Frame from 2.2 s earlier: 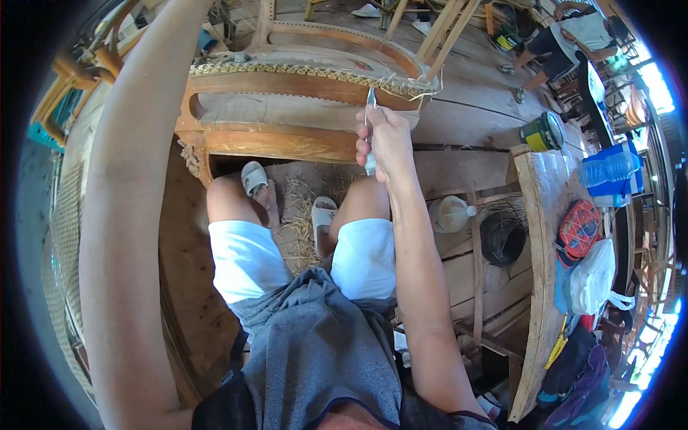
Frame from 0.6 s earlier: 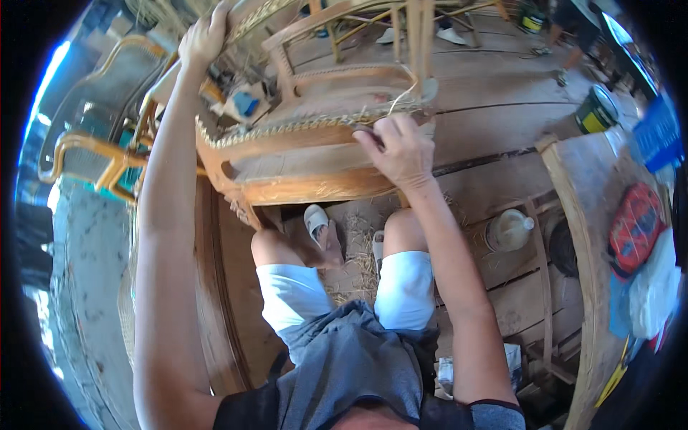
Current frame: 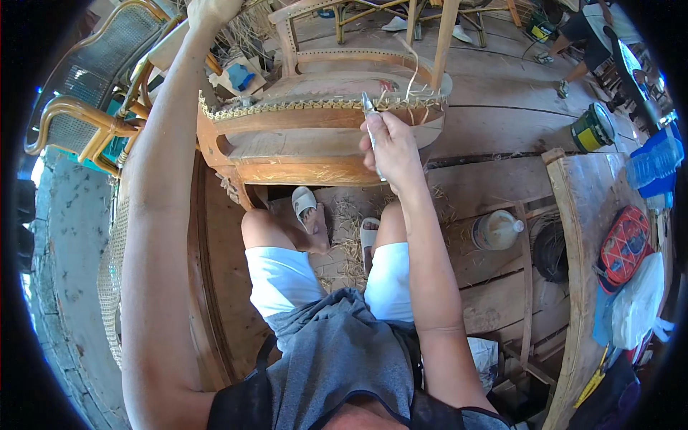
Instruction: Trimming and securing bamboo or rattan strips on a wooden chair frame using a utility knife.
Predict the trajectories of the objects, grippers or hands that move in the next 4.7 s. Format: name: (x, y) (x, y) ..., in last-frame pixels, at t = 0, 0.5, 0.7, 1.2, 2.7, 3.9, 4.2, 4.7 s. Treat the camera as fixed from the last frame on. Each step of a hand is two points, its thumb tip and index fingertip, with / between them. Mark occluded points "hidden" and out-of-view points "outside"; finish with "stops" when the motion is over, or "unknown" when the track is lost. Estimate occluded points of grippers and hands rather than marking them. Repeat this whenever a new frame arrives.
wooden armchair frame with red seat: (323, 91) (335, 97) (334, 97) (353, 93) (414, 87) (404, 86) (402, 93) (406, 96)
small knife with pale blue handle: (372, 127) (396, 182) (421, 163) (471, 123) (474, 21) (462, 15) (471, 26) (485, 52)
right hand: (370, 110)/(363, 131) (403, 188)/(403, 196) (377, 161)/(363, 164) (474, 117)/(463, 122) outside/(466, 23) outside/(448, 20) (495, 16)/(461, 30) (481, 21)/(473, 37)

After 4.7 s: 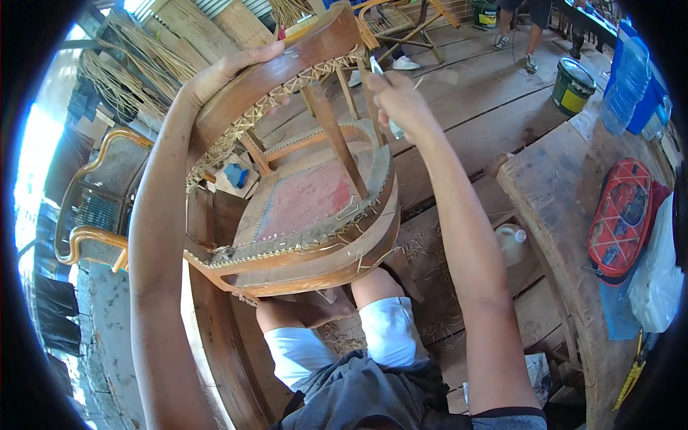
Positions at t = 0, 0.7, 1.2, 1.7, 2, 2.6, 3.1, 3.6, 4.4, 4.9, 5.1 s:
wooden armchair frame with red seat: (301, 199) (302, 196) (293, 198) (288, 198) (289, 195) (286, 203) (271, 213) stops
small knife with pale blue handle: (385, 99) (373, 105) (361, 97) (345, 96) (352, 107) (367, 129) (309, 69) (409, 174) (338, 112) (328, 92) (316, 114)
left hand: (285, 46)/(297, 58) (279, 48)/(290, 62) (285, 50)/(293, 66) (287, 53)/(294, 68) (282, 46)/(293, 61) (282, 29)/(301, 42) (270, 33)/(295, 44) (248, 10)/(271, 48) (249, 76)/(260, 83) (248, 73)/(257, 87) (248, 74)/(258, 90)
right hand: (363, 73)/(371, 89) (372, 105)/(374, 128) (341, 73)/(337, 95) (350, 58)/(338, 88) (362, 89)/(359, 121) (367, 121)/(367, 140) (302, 72)/(326, 89) (397, 164)/(399, 173) (327, 101)/(321, 110) (315, 95)/(337, 100) (298, 92)/(301, 119)

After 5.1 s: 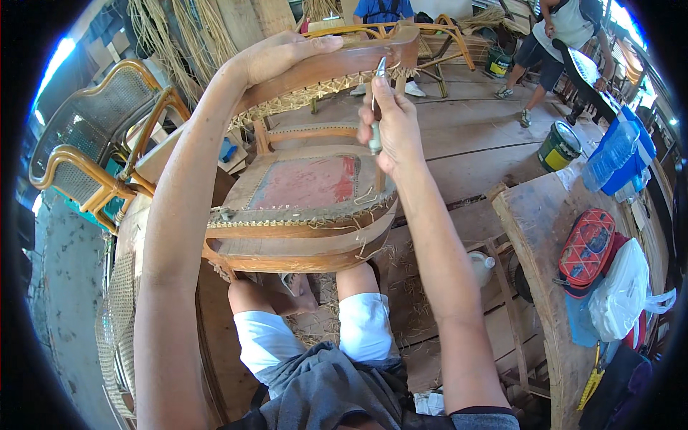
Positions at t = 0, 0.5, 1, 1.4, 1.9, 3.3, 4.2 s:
wooden armchair frame with red seat: (304, 181) (302, 184) (289, 190) (291, 190) (290, 188) (278, 189) (269, 192)
small knife with pale blue handle: (377, 105) (371, 110) (362, 115) (373, 120) (384, 126) (361, 133) (346, 137)
left hand: (342, 47)/(325, 65) (340, 49)/(326, 64) (329, 44)/(296, 64) (328, 38)/(305, 61) (307, 47)/(300, 54) (307, 47)/(297, 54) (301, 44)/(299, 61)
right hand: (370, 81)/(360, 105) (374, 84)/(368, 88) (366, 119)/(365, 153) (375, 178)/(373, 192) (373, 110)/(363, 109) (348, 112)/(343, 128) (343, 74)/(333, 113)

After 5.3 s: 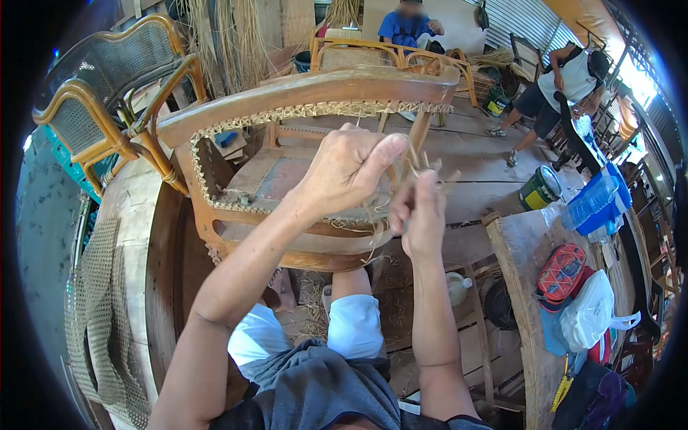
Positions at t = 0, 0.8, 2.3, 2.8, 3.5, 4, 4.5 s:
small knife with pale blue handle: hidden hidden (401, 335) (362, 197) (341, 158) (349, 153) hidden
left hand: (401, 146)/(374, 169) (244, 338)/(233, 367) (321, 90)/(325, 98) (301, 62)/(280, 74) (297, 64)/(276, 83) stops
right hand: (429, 172)/(399, 201) (355, 151)/(369, 142) (393, 333)/(395, 336) (356, 191)/(349, 169) (338, 147)/(342, 120) (343, 135)/(335, 126) (333, 119)/(339, 129)

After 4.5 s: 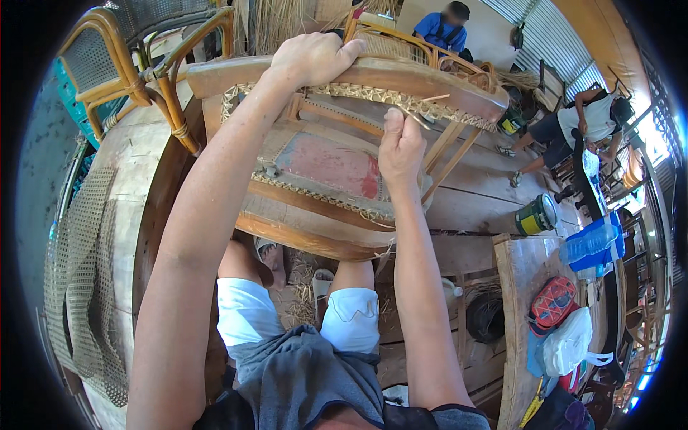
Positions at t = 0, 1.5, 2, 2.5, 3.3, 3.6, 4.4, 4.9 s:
wooden armchair frame with red seat: (328, 161) (328, 164) (307, 160) (321, 160) (325, 160) (329, 154) (335, 162) (336, 153)
small knife with pale blue handle: hidden hidden (316, 148) (378, 137) (379, 97) (250, 178) (410, 140) (314, 193)
right hand: (393, 109)/(392, 120) (392, 101)/(380, 117) (321, 171)/(324, 173) (372, 113)/(364, 108) (376, 94)/(365, 123) (266, 170)/(287, 167) (415, 109)/(401, 121) (318, 196)/(331, 185)

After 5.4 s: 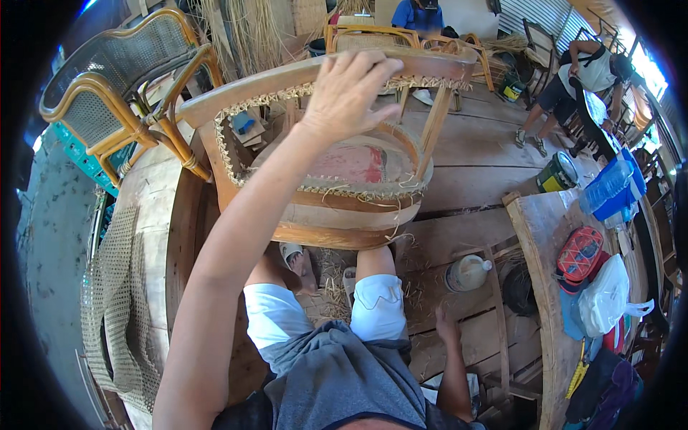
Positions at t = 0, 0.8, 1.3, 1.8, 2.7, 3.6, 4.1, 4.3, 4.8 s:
wooden armchair frame with red seat: (339, 163) (339, 163) (339, 163) (320, 165) stops
small knife with pale blue handle: hidden hidden hidden (376, 185) (368, 97) (339, 128) (346, 103) (344, 104) (326, 122)
left hand: (393, 100)/(396, 70) (332, 148)/(338, 141) (334, 73)/(334, 61) (334, 94)/(327, 48) (307, 52)/(288, 68) (302, 54)/(293, 64) (301, 55)/(293, 66) (298, 56)/(287, 70) (289, 63)/(279, 74)
right hand: (439, 309)/(441, 312) (411, 346)/(412, 347) (419, 344)/(422, 343) (371, 176)/(365, 156) (359, 107)/(367, 109) (330, 116)/(330, 101) (338, 107)/(347, 111) (337, 108)/(346, 112) (324, 86)/(318, 122)

